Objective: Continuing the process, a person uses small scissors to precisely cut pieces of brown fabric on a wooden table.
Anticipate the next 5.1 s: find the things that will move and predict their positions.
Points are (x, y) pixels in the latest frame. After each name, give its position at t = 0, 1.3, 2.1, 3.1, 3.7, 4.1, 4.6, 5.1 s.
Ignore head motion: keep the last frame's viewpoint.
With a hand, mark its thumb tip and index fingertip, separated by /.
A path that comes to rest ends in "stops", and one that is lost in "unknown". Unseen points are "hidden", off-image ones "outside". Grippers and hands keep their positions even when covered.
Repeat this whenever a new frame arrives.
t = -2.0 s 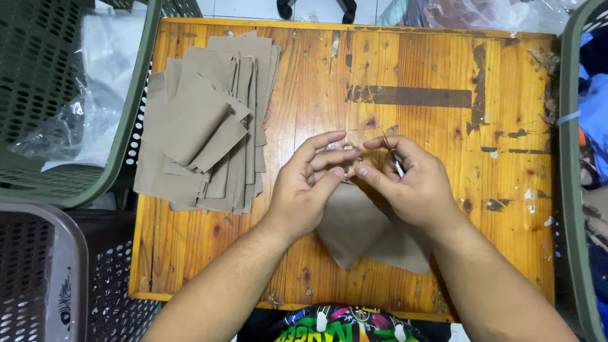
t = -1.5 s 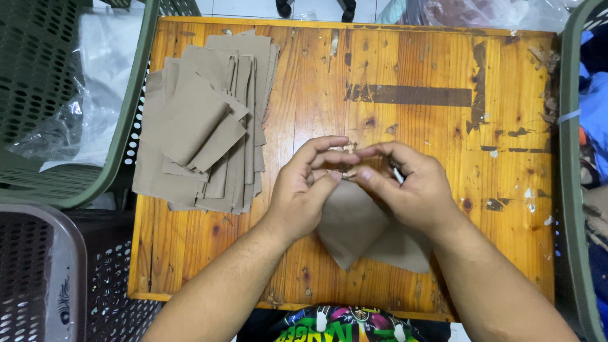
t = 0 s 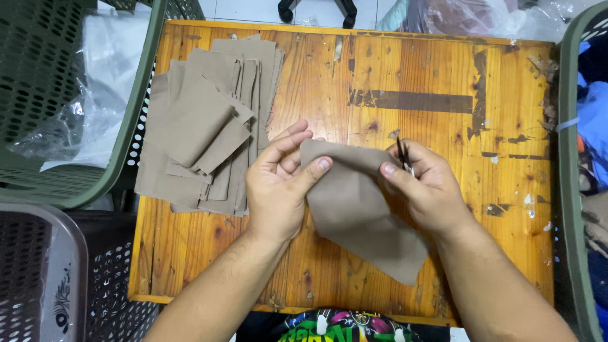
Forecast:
brown fabric piece: (357, 211) (365, 233) (365, 232) (370, 237) (369, 237) (372, 237) stops
small black scissors: (405, 159) (389, 176) (405, 165) (390, 179) (417, 158) (403, 170) (402, 175) (413, 173)
left hand: (327, 161)/(308, 136) (340, 174)/(346, 173) (324, 167)/(332, 166) (348, 184)/(353, 185) (346, 181)/(353, 188) (350, 189)/(357, 204) (362, 194)/(365, 208) (362, 194)/(367, 208)
right hand: (386, 164)/(385, 165) (358, 190)/(357, 176) (373, 177)/(373, 175) (354, 194)/(358, 191) (385, 164)/(383, 166) (365, 179)/(368, 176) (361, 185)/(364, 184) (372, 179)/(371, 175)

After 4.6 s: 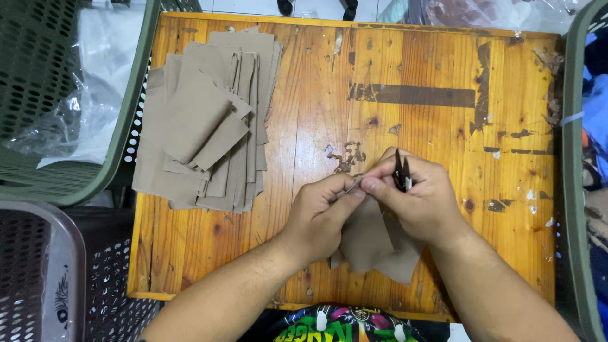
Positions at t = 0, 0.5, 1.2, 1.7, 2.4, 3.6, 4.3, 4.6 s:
brown fabric piece: (372, 237) (373, 238) (368, 231) (366, 232) (367, 233) (357, 226) stops
small black scissors: (402, 172) (414, 169) (435, 151) (426, 152) (383, 175) (400, 172) (413, 160) (379, 180)
left hand: (361, 191)/(364, 205) (361, 191)/(367, 206) (335, 175)/(342, 186) (336, 173)/(342, 180) (338, 174)/(341, 176) (301, 155)/(311, 162) (349, 186)/(311, 166) (344, 182)/(306, 165)
right hand: (360, 182)/(364, 181) (371, 176)/(371, 172) (406, 150)/(395, 152) (382, 172)/(377, 170) (357, 195)/(356, 186) (369, 186)/(371, 187) (383, 157)/(382, 161) (402, 157)/(371, 167)

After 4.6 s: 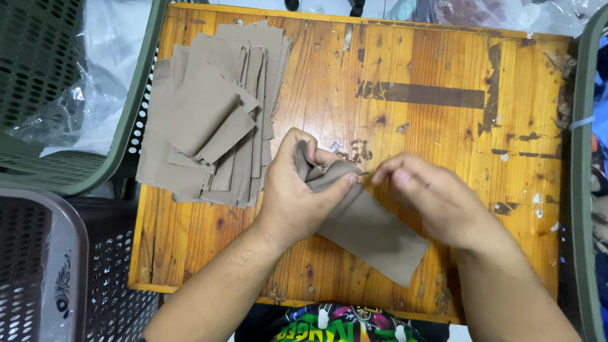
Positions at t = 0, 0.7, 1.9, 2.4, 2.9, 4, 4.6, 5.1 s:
small black scissors: (388, 177) (371, 183) (368, 182) (396, 173) (392, 180) (369, 180) stops
left hand: (352, 178)/(314, 159) (355, 179)/(318, 166) (355, 183)/(319, 169) (351, 182)/(351, 161) (356, 173)/(353, 173) (362, 180)/(357, 184) (358, 176)/(355, 180) (358, 170)/(359, 175)
right hand: (412, 154)/(379, 164) (375, 178)/(361, 194) (372, 184)/(372, 203) (368, 177)/(370, 171) (395, 164)/(373, 177) (379, 176)/(372, 204) (377, 177)/(372, 203) (383, 175)/(377, 203)

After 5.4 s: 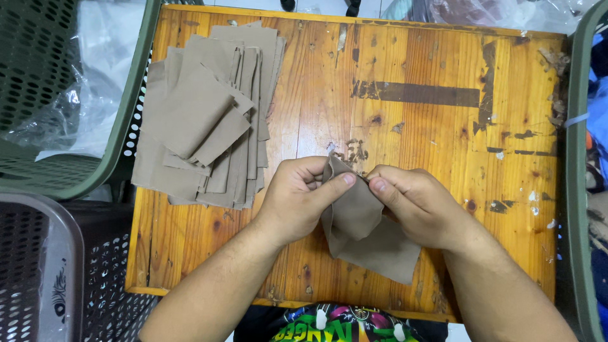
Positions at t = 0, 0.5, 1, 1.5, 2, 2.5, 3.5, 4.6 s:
left hand: (354, 174)/(352, 184) (353, 177)/(349, 190) (355, 175)/(346, 193) (355, 172)/(352, 189) (353, 180)/(347, 201) (352, 180)/(348, 199) (356, 177)/(339, 208) (346, 166)/(352, 174)
right hand: (376, 177)/(372, 205) (373, 179)/(370, 203) (374, 178)/(369, 202) (376, 178)/(370, 195) (370, 180)/(367, 199) (368, 182)/(367, 201) (372, 183)/(366, 199) (378, 173)/(367, 189)

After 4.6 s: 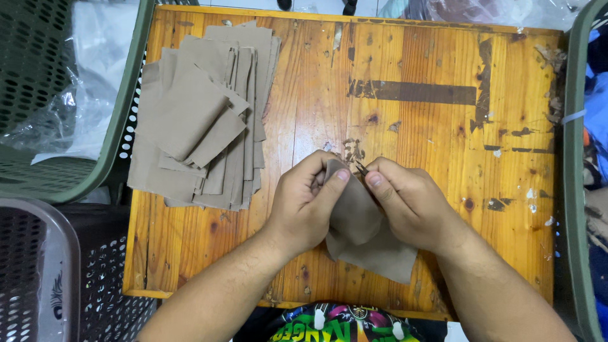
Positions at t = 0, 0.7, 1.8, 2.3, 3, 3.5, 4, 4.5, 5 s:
small black scissors: (363, 170) (357, 175) (361, 176) (359, 179) (378, 182) (386, 173) (376, 174) (378, 181) (377, 181)
left hand: (341, 166)/(347, 174) (346, 172)/(354, 182) (353, 176)/(358, 190) (353, 180)/(358, 192) (338, 160)/(336, 155) (358, 176)/(354, 172) (355, 178)/(358, 171) (352, 180)/(358, 176) (351, 178)/(356, 177)
right hand: (373, 172)/(363, 188) (367, 180)/(358, 192) (366, 184)/(361, 193) (369, 183)/(363, 198) (350, 196)/(359, 193) (359, 187)/(363, 179) (375, 182)/(367, 165) (370, 182)/(370, 175) (368, 181)/(367, 177)

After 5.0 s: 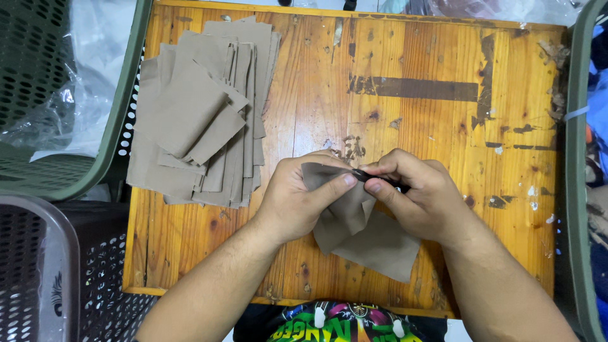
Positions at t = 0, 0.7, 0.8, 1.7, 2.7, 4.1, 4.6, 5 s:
brown fabric piece: (359, 224) (361, 225) (361, 225) (359, 218) (356, 211) (351, 201) (359, 210) (371, 212)
small black scissors: (378, 179) (379, 174) (379, 175) (389, 166) (403, 160) (421, 140) (446, 158) (415, 155)
left hand: (352, 175)/(357, 174) (354, 175)/(357, 169) (354, 173)/(358, 169) (353, 174)/(327, 112) (317, 138)/(320, 131) (296, 141)/(314, 145) (337, 158)/(332, 158) (349, 202)/(358, 175)
right hand: (369, 178)/(368, 174) (374, 176)/(370, 168) (371, 175)/(369, 168) (366, 177)/(368, 160) (377, 172)/(382, 155) (406, 138)/(400, 140) (412, 143)/(418, 138) (390, 166)/(388, 152)

